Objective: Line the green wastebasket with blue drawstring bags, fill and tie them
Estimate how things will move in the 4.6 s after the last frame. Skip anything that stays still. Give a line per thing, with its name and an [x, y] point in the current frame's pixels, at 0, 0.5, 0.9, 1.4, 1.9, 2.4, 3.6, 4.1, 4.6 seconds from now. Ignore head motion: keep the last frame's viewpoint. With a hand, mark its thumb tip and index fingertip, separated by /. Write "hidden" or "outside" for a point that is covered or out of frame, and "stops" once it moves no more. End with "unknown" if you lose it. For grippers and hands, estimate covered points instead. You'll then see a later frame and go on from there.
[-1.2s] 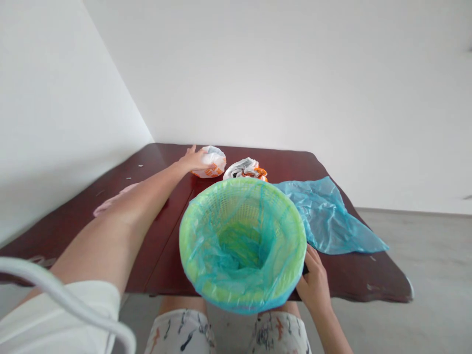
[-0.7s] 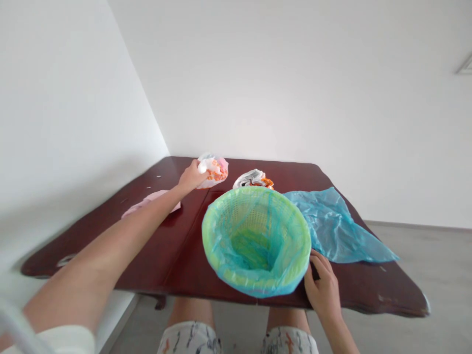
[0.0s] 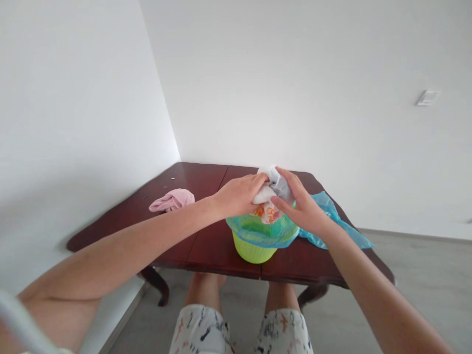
crumpled white and orange plastic bag: [270, 194] [260, 220] [259, 225] [261, 223] [261, 223] hidden hidden hidden hidden
blue drawstring trash bag: [263, 228] [263, 228] [263, 228] [263, 228] [259, 215] [264, 213] [260, 196] [262, 204] [266, 211]
left hand: [263, 202]/[268, 184] [262, 207]/[256, 213] [255, 238]/[255, 232] [238, 238]/[235, 231] [240, 234]/[245, 235] [240, 206]/[237, 212] [233, 172]/[228, 180] [225, 189]/[218, 185] [232, 186]/[226, 196]
right hand: [274, 197]/[277, 168] [263, 216]/[261, 221] [263, 233]/[260, 231] [296, 248]/[293, 241] [291, 240]/[287, 238] [297, 219]/[297, 219] [289, 189]/[288, 189] [330, 199]/[317, 212] [331, 229]/[326, 218]

